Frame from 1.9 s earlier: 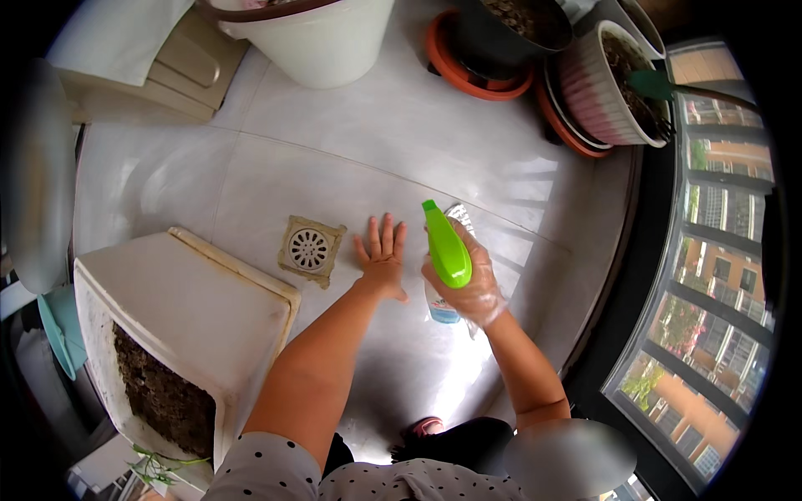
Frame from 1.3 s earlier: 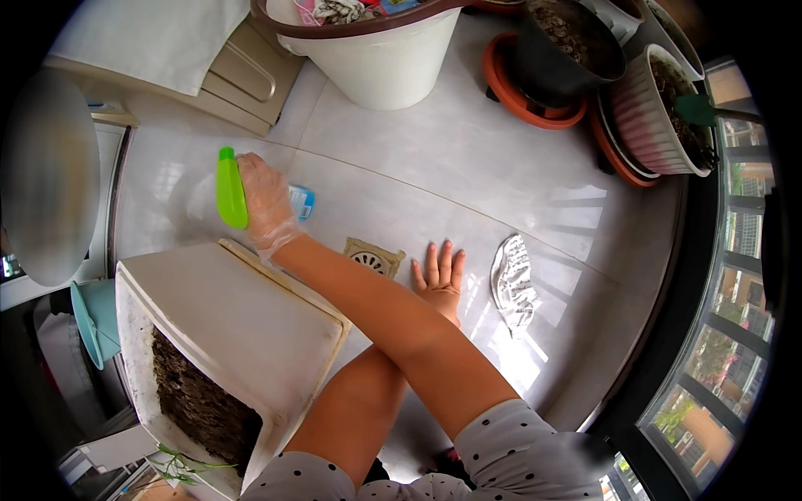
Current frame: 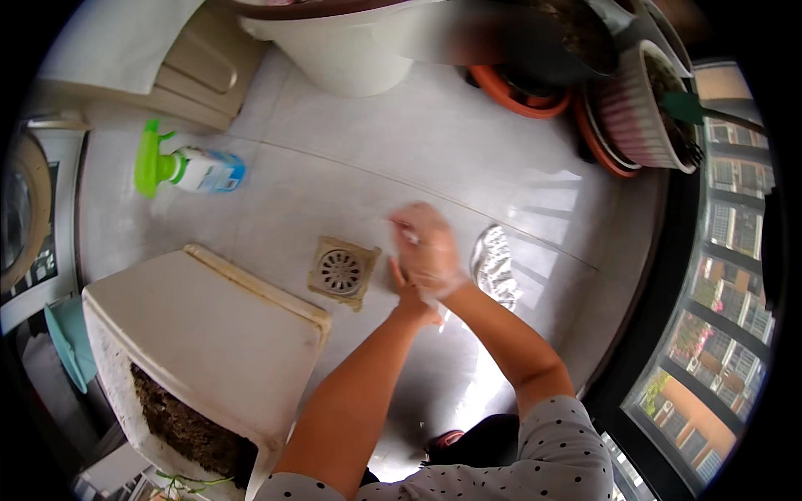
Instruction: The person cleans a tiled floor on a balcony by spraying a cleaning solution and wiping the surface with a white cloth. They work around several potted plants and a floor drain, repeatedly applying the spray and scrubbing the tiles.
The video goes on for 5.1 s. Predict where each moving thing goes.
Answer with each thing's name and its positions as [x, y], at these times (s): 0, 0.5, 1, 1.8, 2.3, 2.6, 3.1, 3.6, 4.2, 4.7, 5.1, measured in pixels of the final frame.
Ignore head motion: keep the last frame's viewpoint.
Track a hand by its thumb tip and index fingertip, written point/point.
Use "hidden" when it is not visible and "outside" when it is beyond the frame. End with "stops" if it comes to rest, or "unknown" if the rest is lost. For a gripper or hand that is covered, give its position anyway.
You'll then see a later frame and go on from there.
white patterned cloth: [496, 267] [506, 267] [508, 252] [509, 258] [508, 237] [523, 277] [534, 258] [546, 238] [543, 215] [555, 204] [565, 201]
left hand: [453, 306]/[439, 248] [435, 322]/[428, 243] [435, 319]/[429, 241] [432, 322]/[425, 242] stops
right hand: [394, 224]/[388, 216] [503, 250]/[507, 242] [507, 215]/[512, 209] [513, 223]/[512, 225] [499, 208]/[497, 210] [538, 250]/[539, 249] [558, 223]/[555, 221] [558, 207]/[558, 205] [550, 189]/[550, 179] [560, 184]/[568, 165] [555, 224]/[557, 224]

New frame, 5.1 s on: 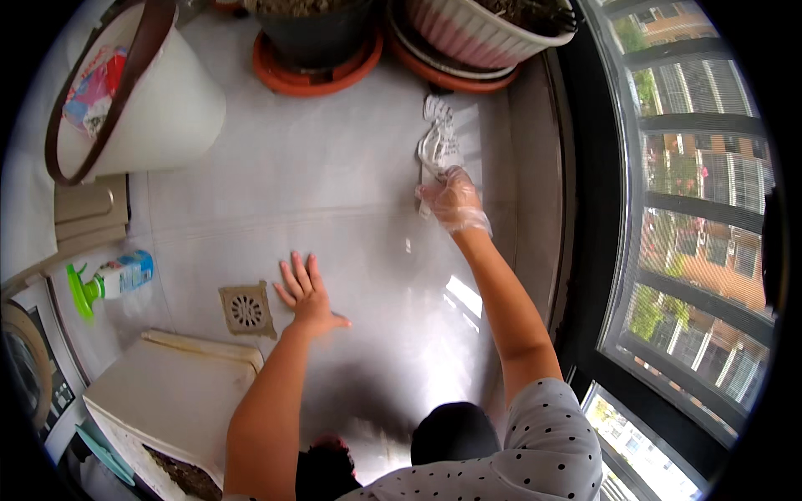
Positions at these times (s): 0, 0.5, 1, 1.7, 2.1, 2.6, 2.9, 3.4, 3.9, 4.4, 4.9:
spray bottle with green trigger: [115, 278] [115, 278] [115, 278] [115, 278] [115, 278] [115, 278] [115, 278] [115, 278] [115, 278] [147, 274] [459, 232]
white patterned cloth: [437, 148] [419, 158] [419, 158] [416, 159] [412, 154] [430, 143] [436, 144] [399, 191] [404, 198] stops
right hand: [439, 177]/[444, 175] [438, 177]/[435, 171] [506, 238]/[503, 237] [436, 112]/[436, 109] [430, 115]/[431, 114] [440, 112]/[443, 111] [458, 114]/[449, 120] [366, 195]/[360, 177] [127, 301]/[111, 265] [142, 293]/[126, 271] [444, 206]/[454, 196]

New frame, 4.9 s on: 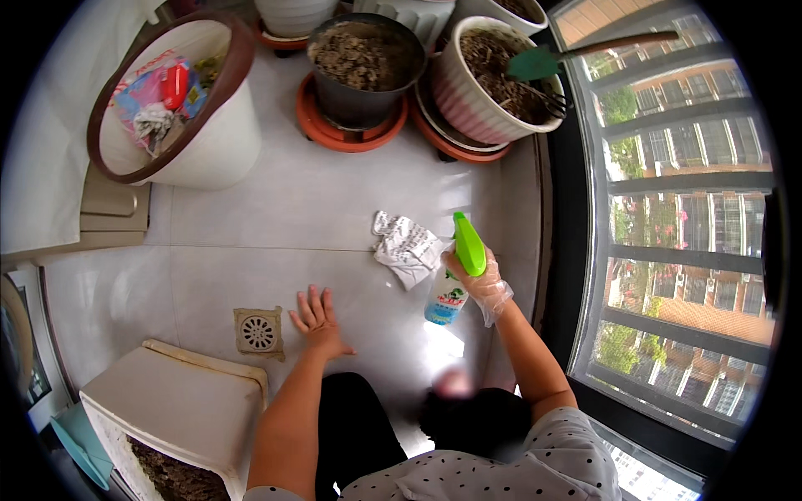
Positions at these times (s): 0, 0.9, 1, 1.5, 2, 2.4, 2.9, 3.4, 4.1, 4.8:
spray bottle with green trigger: [454, 278] [469, 247] [465, 245] [467, 241] [460, 247] [216, 296] [140, 311] [127, 295] stops
white patterned cloth: [406, 247] [406, 247] [406, 247] [406, 247] [406, 247] [406, 247] [406, 247] [406, 247] [425, 243] [433, 217]
right hand: [443, 257]/[450, 250] [465, 204]/[466, 200] [459, 201]/[461, 198] [465, 194]/[468, 189] [450, 229]/[448, 206] [203, 299]/[174, 269] [149, 325]/[134, 281] [204, 297]/[193, 280] [404, 232]/[407, 220] [450, 177]/[451, 177]

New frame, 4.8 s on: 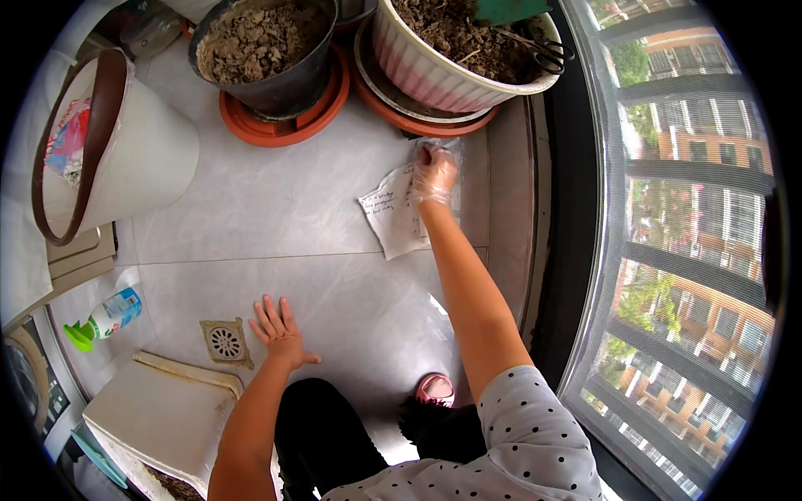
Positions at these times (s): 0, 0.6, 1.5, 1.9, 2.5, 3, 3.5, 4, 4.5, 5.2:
white patterned cloth: [401, 204] [403, 196] [397, 197] [396, 204] [399, 196] [370, 194] [409, 183] [451, 173] [470, 176] [473, 172]
right hand: [422, 153]/[423, 153] [419, 153]/[418, 156] [382, 182]/[386, 158] [381, 196]/[386, 175] [377, 204]/[382, 177] [353, 206]/[345, 184] [393, 192]/[382, 177] [444, 183]/[434, 164] [458, 174]/[458, 159] [470, 176]/[469, 165]

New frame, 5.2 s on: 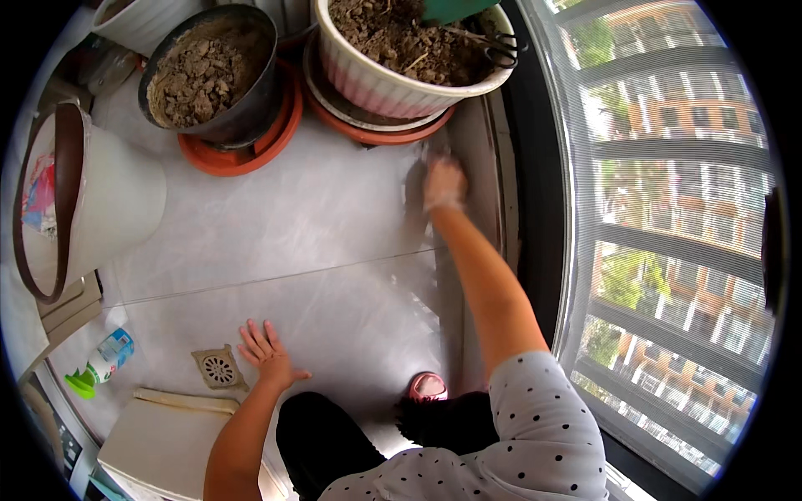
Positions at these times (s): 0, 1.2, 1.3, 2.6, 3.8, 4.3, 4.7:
white patterned cloth: [440, 173] [446, 170] [444, 176] [442, 152] [434, 158] [428, 178] [430, 169]
right hand: [437, 177]/[435, 166] [424, 157]/[422, 152] [420, 162]/[419, 153] [429, 163]/[424, 163] [424, 165]/[419, 157] [412, 187]/[407, 161] [414, 168]/[414, 142]

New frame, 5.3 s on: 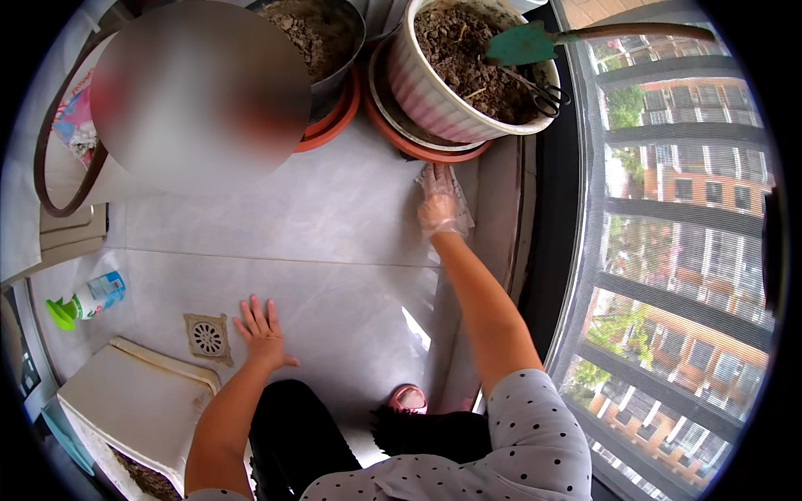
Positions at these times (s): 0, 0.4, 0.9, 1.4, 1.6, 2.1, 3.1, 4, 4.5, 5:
white patterned cloth: [445, 194] [430, 205] [407, 221] [409, 236] [409, 256] [404, 234] [428, 203] [422, 216] [393, 193] [388, 206]
right hand: [431, 190]/[430, 164] [444, 227]/[443, 220] [412, 240]/[420, 240] [428, 239]/[435, 232] [435, 235]/[438, 233] [419, 202]/[423, 207] [459, 180]/[465, 178] [438, 215]/[450, 207] [403, 189]/[417, 185] [413, 209]/[413, 197]

